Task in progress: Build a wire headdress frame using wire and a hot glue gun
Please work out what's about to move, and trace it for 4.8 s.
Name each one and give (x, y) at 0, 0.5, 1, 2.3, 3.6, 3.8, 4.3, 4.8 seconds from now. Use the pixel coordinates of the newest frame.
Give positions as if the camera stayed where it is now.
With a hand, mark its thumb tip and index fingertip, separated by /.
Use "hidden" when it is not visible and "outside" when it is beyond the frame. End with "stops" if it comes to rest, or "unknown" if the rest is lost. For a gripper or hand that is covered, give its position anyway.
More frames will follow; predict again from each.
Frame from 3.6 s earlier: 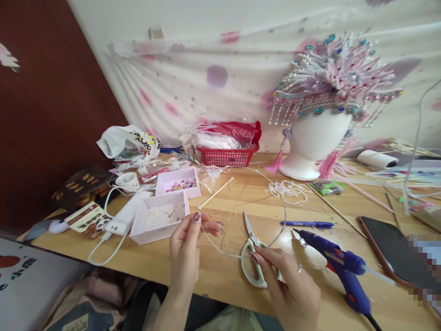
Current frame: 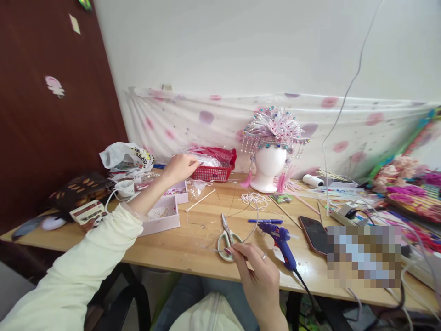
silver wire headdress frame: (222, 219) (225, 220) (227, 220) (224, 227) (233, 227) (233, 228) (226, 231) (227, 234)
left hand: (202, 170)/(201, 165) (220, 182)/(219, 179) (219, 167)/(221, 167) (240, 183)/(238, 182) (208, 143)/(208, 143) (198, 159)/(196, 156) (253, 197)/(253, 199) (265, 211)/(259, 211)
right hand: (233, 250)/(230, 252) (236, 253)/(232, 255) (239, 254)/(234, 256) (237, 262)/(233, 263) (248, 259)/(242, 261) (249, 259)/(242, 262) (239, 266)/(235, 265) (239, 265)/(234, 264)

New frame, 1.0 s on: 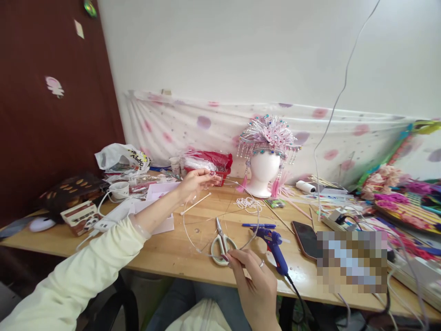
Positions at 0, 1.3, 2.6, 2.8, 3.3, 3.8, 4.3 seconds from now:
silver wire headdress frame: (220, 222) (217, 229) (226, 230) (226, 230) (219, 234) (220, 237) (222, 234)
left hand: (215, 171)/(217, 171) (234, 187)/(233, 186) (205, 148)/(204, 148) (195, 163)/(192, 160) (246, 201)/(246, 203) (257, 215)/(252, 215) (255, 191)/(249, 198)
right hand: (231, 257)/(226, 259) (229, 264)/(225, 266) (239, 262)/(234, 264) (240, 262)/(234, 264) (230, 269)/(227, 268) (231, 268)/(226, 267) (234, 263)/(229, 263)

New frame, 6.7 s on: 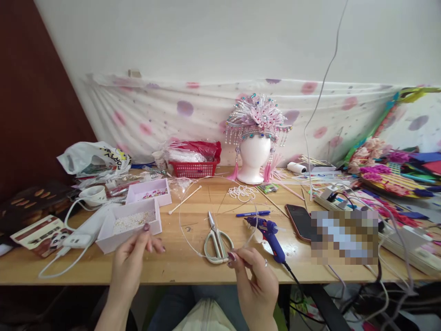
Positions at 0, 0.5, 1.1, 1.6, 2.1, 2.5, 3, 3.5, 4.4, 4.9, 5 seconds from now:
silver wire headdress frame: (218, 222) (204, 219) (202, 214) (204, 207) (186, 214) (181, 223) (194, 226) (200, 219) (197, 214) (200, 215) (200, 217)
scissors with pale green handles: (216, 238) (216, 238) (216, 238) (216, 238) (214, 236) (216, 197) stops
left hand: (156, 226)/(153, 246) (188, 209)/(197, 205) (180, 202)/(180, 200) (187, 189)/(188, 182) (179, 189)/(182, 184) (170, 188)/(176, 186) (198, 207)/(204, 201) (199, 210)/(201, 204) (193, 204)/(200, 209) stops
right hand: (234, 255)/(230, 258) (225, 251)/(221, 251) (229, 231)/(223, 232) (233, 229)/(235, 222) (220, 245)/(216, 236) (216, 199)/(219, 197) (222, 197)/(220, 199) (209, 215)/(203, 205) (222, 206)/(216, 207) unknown

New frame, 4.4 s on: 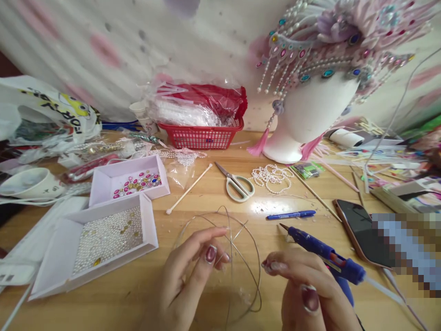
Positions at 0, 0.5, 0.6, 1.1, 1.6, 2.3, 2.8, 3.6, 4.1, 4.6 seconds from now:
silver wire headdress frame: (223, 264) (226, 258) (226, 259) (224, 255) (223, 251) (219, 251) (219, 251) (220, 253) (220, 256) (220, 256)
left hand: (214, 244)/(222, 236) (215, 237)/(222, 234) (218, 237)/(224, 232) (219, 241)/(224, 236) (192, 231)/(197, 222) (177, 230)/(204, 221) (135, 227)/(168, 222) (203, 299)/(193, 252) (159, 302)/(172, 276) (172, 298)/(162, 251)

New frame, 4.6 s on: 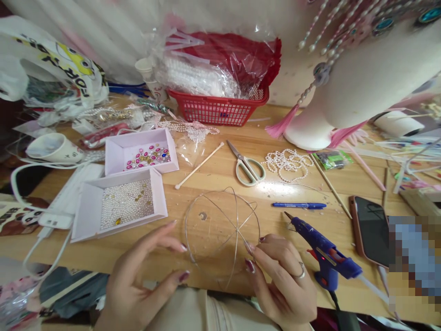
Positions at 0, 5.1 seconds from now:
silver wire headdress frame: (222, 237) (224, 182)

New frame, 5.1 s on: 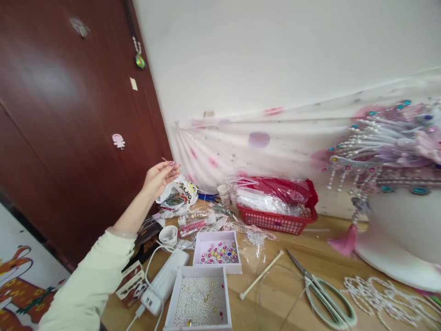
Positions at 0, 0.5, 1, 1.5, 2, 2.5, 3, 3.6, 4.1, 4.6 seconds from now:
thin white tie strip: (170, 163) (286, 311) hidden outside hidden hidden hidden hidden hidden hidden
left hand: (175, 162)/(176, 162) (310, 308)/(283, 272) unknown

